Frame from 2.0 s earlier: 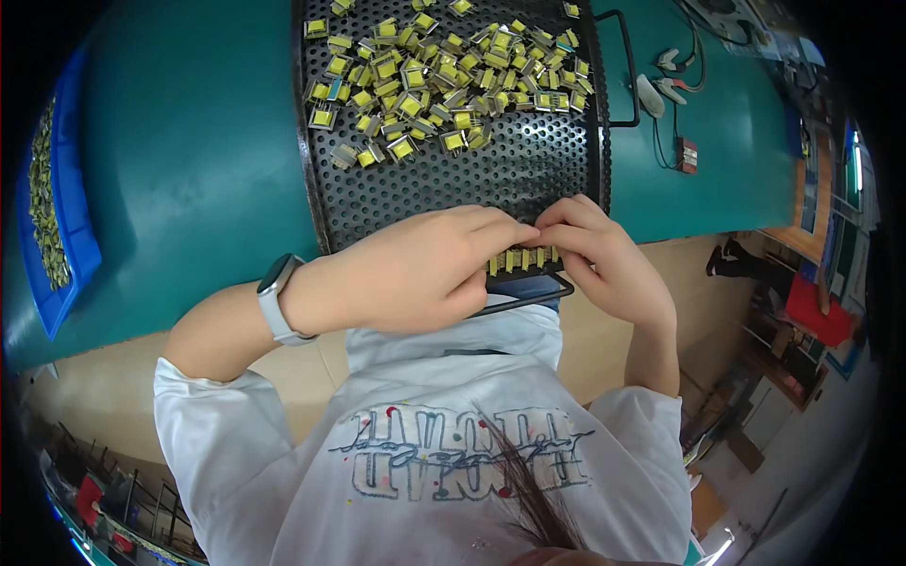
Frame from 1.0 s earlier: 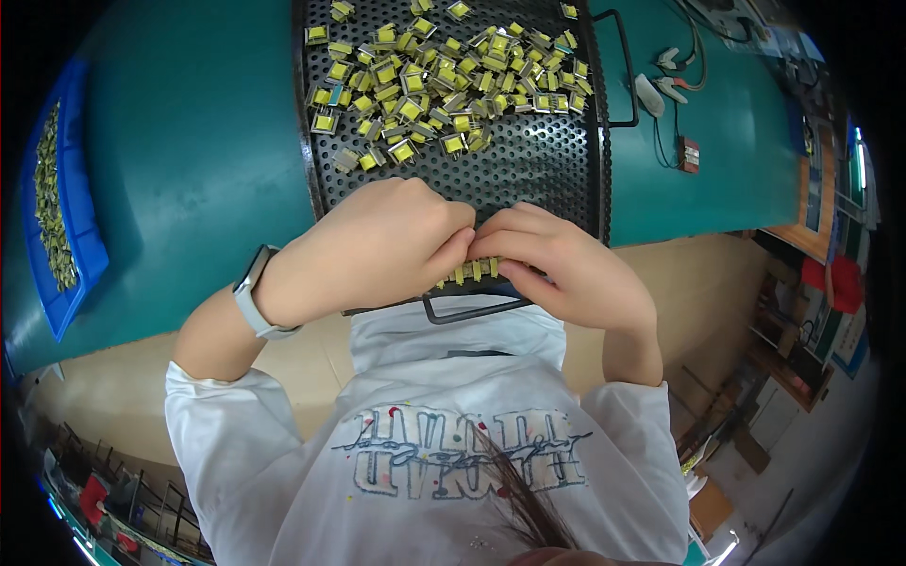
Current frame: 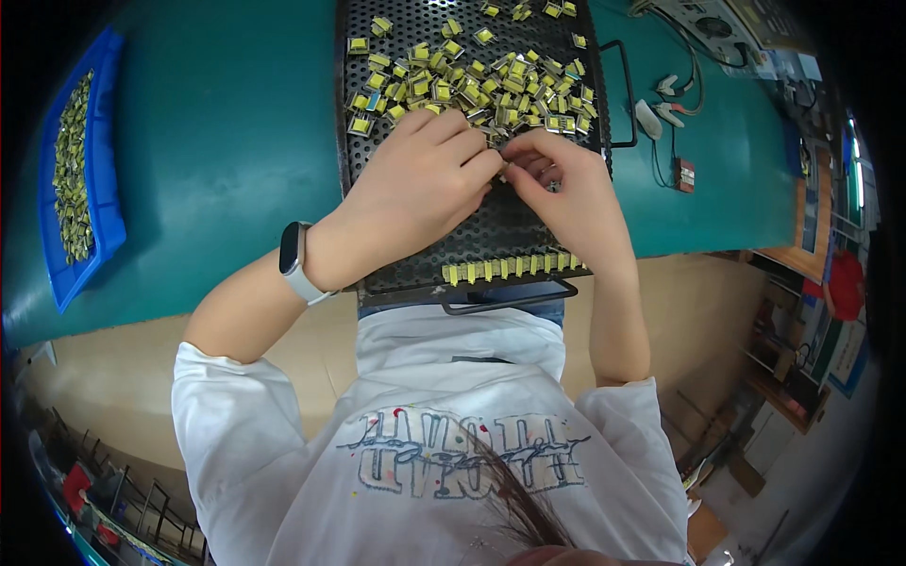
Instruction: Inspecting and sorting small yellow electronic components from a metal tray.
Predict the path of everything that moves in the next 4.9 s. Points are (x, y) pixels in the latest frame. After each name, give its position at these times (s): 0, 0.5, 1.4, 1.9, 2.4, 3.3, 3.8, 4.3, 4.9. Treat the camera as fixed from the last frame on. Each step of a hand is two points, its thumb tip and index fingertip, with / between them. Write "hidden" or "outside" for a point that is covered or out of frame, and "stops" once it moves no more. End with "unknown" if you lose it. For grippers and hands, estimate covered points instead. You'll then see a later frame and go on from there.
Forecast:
small yellow transformer: hidden (522, 142) (534, 171) (531, 175) (529, 183) (533, 160) (528, 198) (525, 205) (535, 206)
small yellow transformer: hidden (506, 152) (522, 193) (512, 196) (514, 201) (487, 136) (488, 177) (494, 184) (490, 185)
left hand: (480, 190)/(483, 172) (505, 182)/(503, 144) (518, 232)/(519, 169) (511, 231)/(514, 175) (508, 239)/(511, 177) (489, 138)/(492, 117) (515, 199)/(512, 186) (512, 211)/(517, 193) (513, 209)/(520, 199)
right hand: (510, 172)/(509, 157) (537, 144)/(517, 134) (532, 183)/(518, 165) (527, 195)/(502, 174) (528, 222)/(497, 185) (509, 196)/(526, 139) (505, 242)/(519, 172) (505, 250)/(517, 178) (524, 261)/(521, 183)

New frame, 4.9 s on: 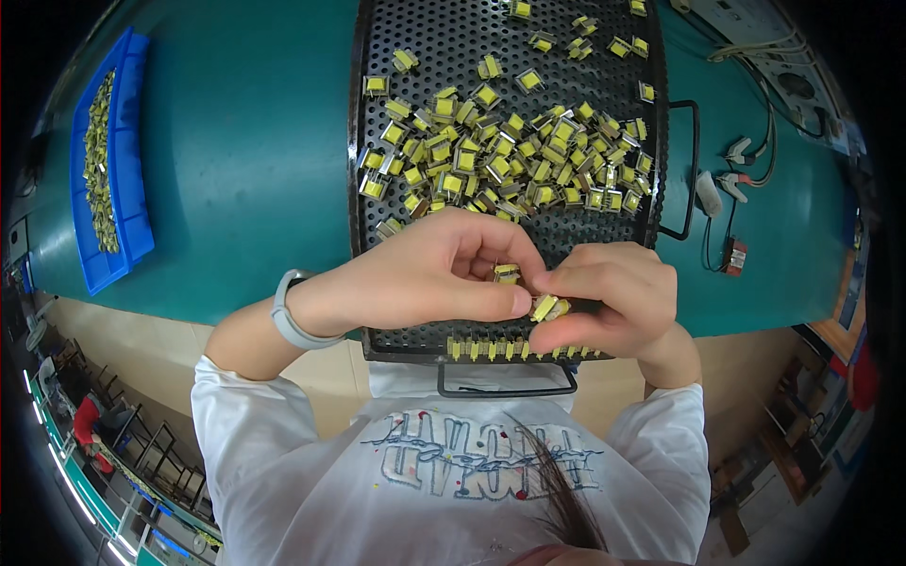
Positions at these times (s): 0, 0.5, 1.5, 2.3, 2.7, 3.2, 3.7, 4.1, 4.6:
small yellow transformer: (549, 307) (555, 298) (545, 295) (540, 282) (537, 282) (540, 284) (544, 276) (533, 273) (522, 270)
small yellow transformer: (507, 275) (507, 265) (498, 259) (500, 254) (501, 252) (502, 251) (506, 244) (507, 191) (498, 145)
left hand: (523, 311)/(537, 291) (525, 307)/(533, 285) (523, 287)/(518, 281) (524, 292)/(518, 269) (511, 285)/(516, 268) (515, 286)/(519, 268) (518, 280)/(529, 260) (514, 215)/(544, 175) (514, 167)/(530, 129)
right hand: (524, 361)/(539, 281) (522, 353)/(546, 274) (514, 324)/(535, 279) (502, 320)/(539, 269) (500, 315)/(540, 268) (510, 305)/(541, 272) (513, 302)/(541, 261) (544, 232)/(548, 226) (528, 295)/(529, 262)

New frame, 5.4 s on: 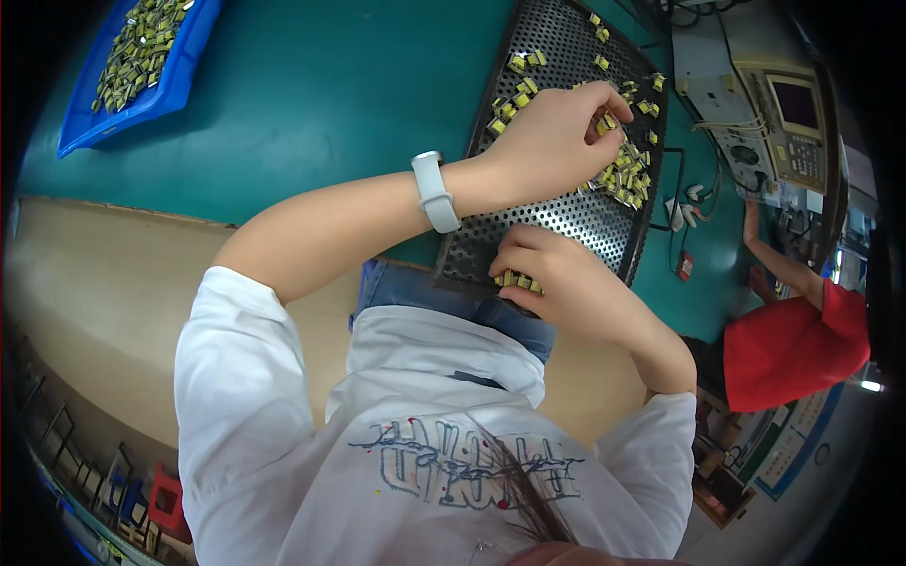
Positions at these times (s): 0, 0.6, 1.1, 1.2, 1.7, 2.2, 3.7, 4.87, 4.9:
small yellow transformer: (606, 125) (628, 173) (632, 183) (632, 181) (499, 261) (490, 271) (485, 281) stops
left hand: (623, 142)/(619, 122) (622, 191)/(660, 147) (621, 197)/(667, 141) (615, 187)/(665, 142) (588, 110)/(619, 101) (575, 111)/(604, 107) (555, 212)/(564, 199) (555, 226)/(570, 216) (554, 225)/(571, 216)
right hand: (510, 292)/(502, 273) (629, 193)/(636, 165) (633, 197)/(642, 168) (631, 198)/(642, 174) (504, 278)/(504, 250) (479, 286)/(481, 271) (585, 238)/(592, 214) (570, 253)/(586, 226) (570, 253)/(585, 227)

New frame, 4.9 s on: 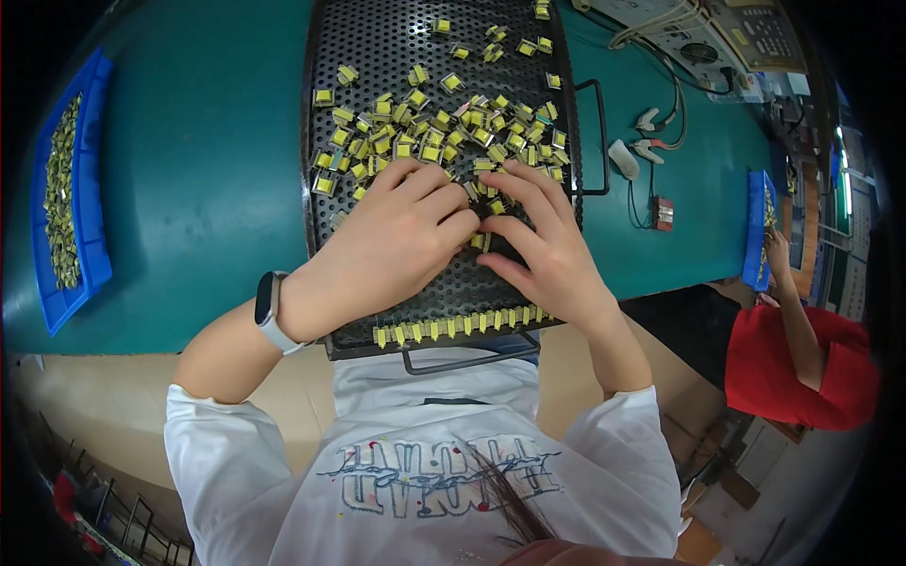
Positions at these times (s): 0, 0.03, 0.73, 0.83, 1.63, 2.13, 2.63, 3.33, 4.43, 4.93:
small yellow transformer: (480, 242) (480, 242) (481, 241) (481, 241) (496, 276) (497, 286) (493, 289) (481, 240) (478, 250) (506, 268)
small yellow transformer: hidden hidden hidden (467, 234) hidden hidden hidden hidden hidden (455, 248)
left hand: (449, 245)/(458, 230) (448, 245)/(459, 229) (445, 245)/(466, 223) (450, 245)/(469, 221) (480, 285)/(500, 263) (488, 301)/(494, 273) (489, 313)/(484, 282) (442, 258)/(461, 233) (455, 262)/(454, 237) (481, 290)/(493, 251)
right hand: (491, 261)/(491, 229) (490, 261)/(491, 230) (486, 263)/(492, 229) (482, 262)/(488, 229) (497, 287)/(514, 268) (510, 285)/(516, 274) (498, 289)/(505, 280) (492, 262)/(495, 227) (487, 268)/(487, 239) (499, 285)/(511, 248)

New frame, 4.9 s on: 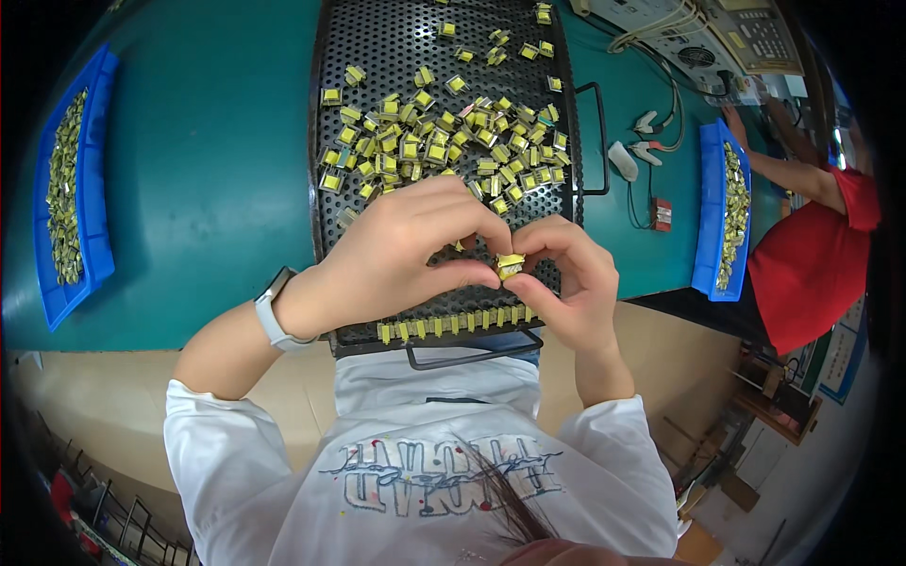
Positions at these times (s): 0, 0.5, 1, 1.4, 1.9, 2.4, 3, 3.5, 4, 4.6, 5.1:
small yellow transformer: (510, 265) (502, 256) (487, 257) (485, 260) (489, 265) (429, 291) (359, 321) (356, 322) (357, 327) (363, 334) (371, 342)
small yellow transformer: (460, 245) hidden hidden hidden hidden hidden hidden (349, 330) (354, 338) stops
left hand: (486, 286)/(498, 248) (461, 278)/(488, 250) (450, 270)/(466, 244) (457, 283)/(482, 244) (469, 277)/(478, 249) (436, 287)/(450, 263) (358, 342)/(363, 311) (350, 341)/(351, 307) (363, 346)/(364, 313) (414, 355)/(419, 306) (380, 314)/(387, 286)
right hand: (503, 282)/(514, 245) (490, 279)/(502, 246) (495, 267)/(493, 244) (523, 227)/(523, 200) (510, 229)/(513, 204) (561, 264)/(564, 254) (585, 268)/(568, 253) (594, 273)/(571, 256) (598, 275)/(571, 257) (521, 321)/(519, 294) (536, 309)/(537, 280)

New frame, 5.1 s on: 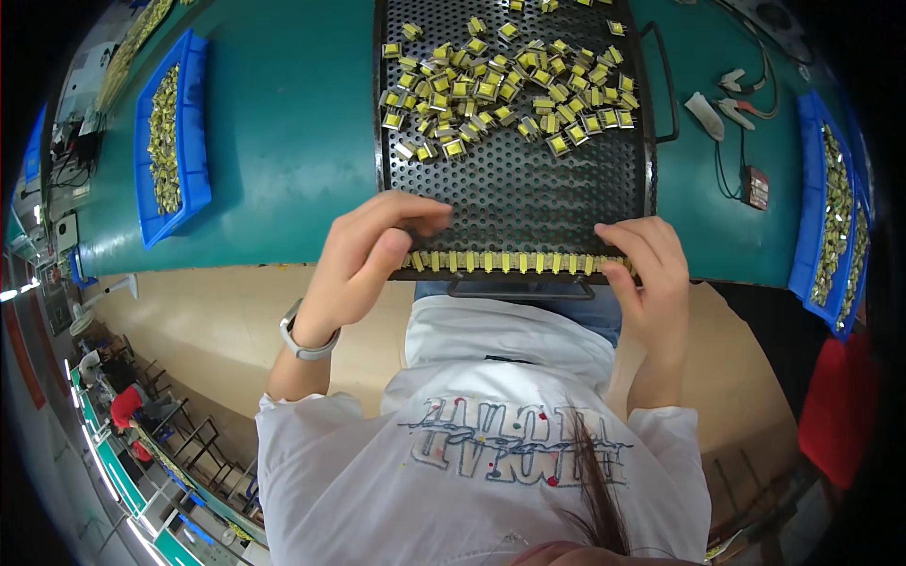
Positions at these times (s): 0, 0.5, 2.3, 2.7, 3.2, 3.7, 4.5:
left hand: (414, 232)/(440, 215) (387, 254)/(409, 240) (394, 274)/(415, 247) (396, 274)/(408, 246) (424, 194)/(460, 156) (450, 171)/(469, 153) (427, 187)/(442, 176)
right hand: (599, 263)/(606, 233) (588, 247)/(594, 226) (587, 234)/(594, 223) (589, 232)/(597, 220) (616, 188)/(621, 139) (574, 186)/(558, 111) (455, 224)/(459, 176)

